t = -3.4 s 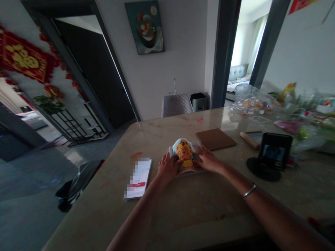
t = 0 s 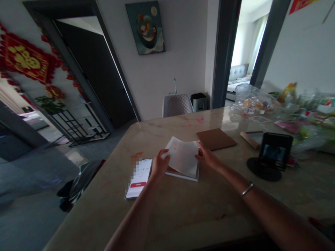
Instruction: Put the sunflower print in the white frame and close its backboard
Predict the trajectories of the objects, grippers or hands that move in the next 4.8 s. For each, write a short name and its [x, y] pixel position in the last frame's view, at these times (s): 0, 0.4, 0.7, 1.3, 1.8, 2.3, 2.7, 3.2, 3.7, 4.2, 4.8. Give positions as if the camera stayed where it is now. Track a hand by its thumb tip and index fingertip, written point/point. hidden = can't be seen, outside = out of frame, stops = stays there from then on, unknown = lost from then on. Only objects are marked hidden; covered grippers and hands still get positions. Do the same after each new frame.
sunflower print: [183, 156] [185, 158] [188, 160] [192, 161] [194, 163] [195, 164] [195, 165] [194, 166] stops
white picture frame: [183, 165] [184, 163] [187, 164] [192, 165] [194, 165] [196, 166] [195, 166] [194, 167] stops
left hand: [168, 156]/[167, 150] [167, 157]/[166, 152] [171, 161]/[171, 162] [175, 165]/[176, 166] [177, 168]/[179, 168] [179, 169]/[181, 168] [175, 163]/[175, 158] [175, 164]/[174, 158] [173, 165]/[174, 158] [172, 163]/[175, 157] [175, 157]/[175, 150]

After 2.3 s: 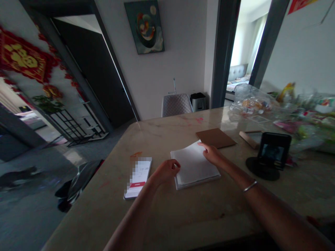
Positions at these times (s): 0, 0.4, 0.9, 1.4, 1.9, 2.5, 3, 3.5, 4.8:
sunflower print: [194, 164] [194, 165] [193, 166] [192, 166] [191, 165] [190, 164] [191, 165] [191, 165] [187, 160]
white picture frame: [195, 166] [194, 166] [193, 166] [192, 166] [191, 166] [190, 165] [191, 165] [191, 166] [187, 161]
left hand: [178, 169]/[180, 167] [174, 163]/[174, 157] [174, 164]/[173, 158] [172, 164]/[173, 158] [171, 163]/[174, 157] [175, 157]/[175, 150] [178, 157]/[176, 149] [181, 165]/[177, 156] [178, 175]/[171, 158]
right hand: [205, 152]/[197, 144] [205, 153]/[196, 144] [204, 152]/[197, 145] [201, 156]/[195, 148] [200, 156]/[195, 151] [197, 155]/[194, 149] [194, 157]/[192, 150] [196, 157]/[195, 151] [201, 170]/[196, 152]

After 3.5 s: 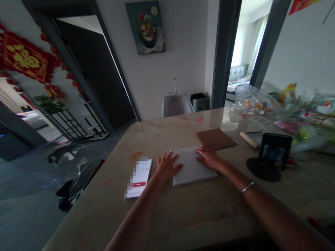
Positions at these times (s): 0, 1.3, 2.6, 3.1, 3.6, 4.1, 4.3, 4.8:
brown backboard: [216, 139] [216, 139] [216, 139] [216, 140] [213, 141] [211, 136] [211, 135] [192, 141]
left hand: [182, 165]/[178, 156] [179, 176]/[171, 158] unknown
right hand: [197, 158]/[195, 151] [202, 170]/[197, 152] [210, 147]/[219, 140] [216, 144]/[226, 141] [217, 146]/[227, 138] [220, 136]/[221, 133] [214, 139]/[213, 140] [199, 150]/[190, 143]

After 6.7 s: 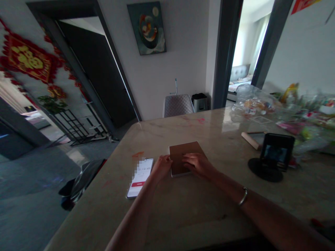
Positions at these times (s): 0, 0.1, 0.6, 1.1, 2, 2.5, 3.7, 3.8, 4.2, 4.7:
left hand: [171, 161]/[173, 158] [171, 161]/[172, 156] [170, 154]/[171, 156] [176, 168]/[170, 166] [177, 172]/[171, 167] [178, 172]/[172, 168] [174, 151]/[173, 144] [175, 152]/[172, 144] [177, 154]/[173, 146] [177, 154]/[176, 147]
right hand: [185, 165]/[181, 161] [193, 152]/[189, 147] [204, 151]/[202, 148] [207, 164]/[203, 157] [204, 165]/[202, 160] [202, 166]/[202, 161] [201, 147]/[198, 143] [198, 146]/[195, 140] [195, 150]/[194, 142] [198, 152]/[194, 144]

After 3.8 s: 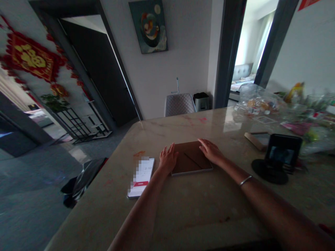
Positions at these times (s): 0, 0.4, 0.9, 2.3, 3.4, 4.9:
white picture frame: [191, 158] [191, 159] [193, 166] [192, 166] [194, 161] [194, 161]
brown backboard: [191, 157] [191, 157] [193, 164] [192, 164] [194, 160] [194, 160]
left hand: [177, 152]/[174, 144] [178, 154]/[175, 146] [179, 154]/[178, 147] [175, 159]/[171, 152] [182, 166]/[171, 153] [187, 156]/[181, 149]
right hand: [201, 147]/[198, 140] [197, 150]/[196, 142] [200, 153]/[196, 144] [205, 154]/[203, 145] [205, 162]/[206, 145] [198, 154]/[196, 145]

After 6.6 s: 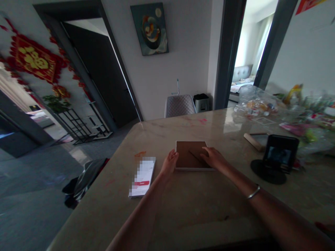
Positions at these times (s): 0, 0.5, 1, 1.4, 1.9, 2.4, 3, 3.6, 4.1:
sunflower print: hidden hidden [189, 157] [190, 163] [193, 162] [193, 160] stops
white picture frame: [193, 155] [184, 149] [189, 159] [190, 164] [193, 163] [193, 160] stops
brown backboard: [193, 154] [186, 149] hidden hidden hidden hidden hidden hidden hidden
left hand: [177, 154]/[176, 148] [191, 159]/[177, 139] [197, 170]/[195, 155] [186, 165]/[186, 158] [179, 158]/[179, 153] [179, 159]/[176, 155] [174, 145]/[177, 162] [175, 149]/[177, 164] [180, 157]/[176, 155]
right hand: [201, 155]/[201, 148] [193, 156]/[186, 154] [212, 143]/[205, 145] [206, 155]/[209, 159] [204, 162]/[213, 166] [204, 158]/[213, 164] [209, 140]/[208, 155] [206, 142]/[207, 156] [205, 148]/[204, 148]

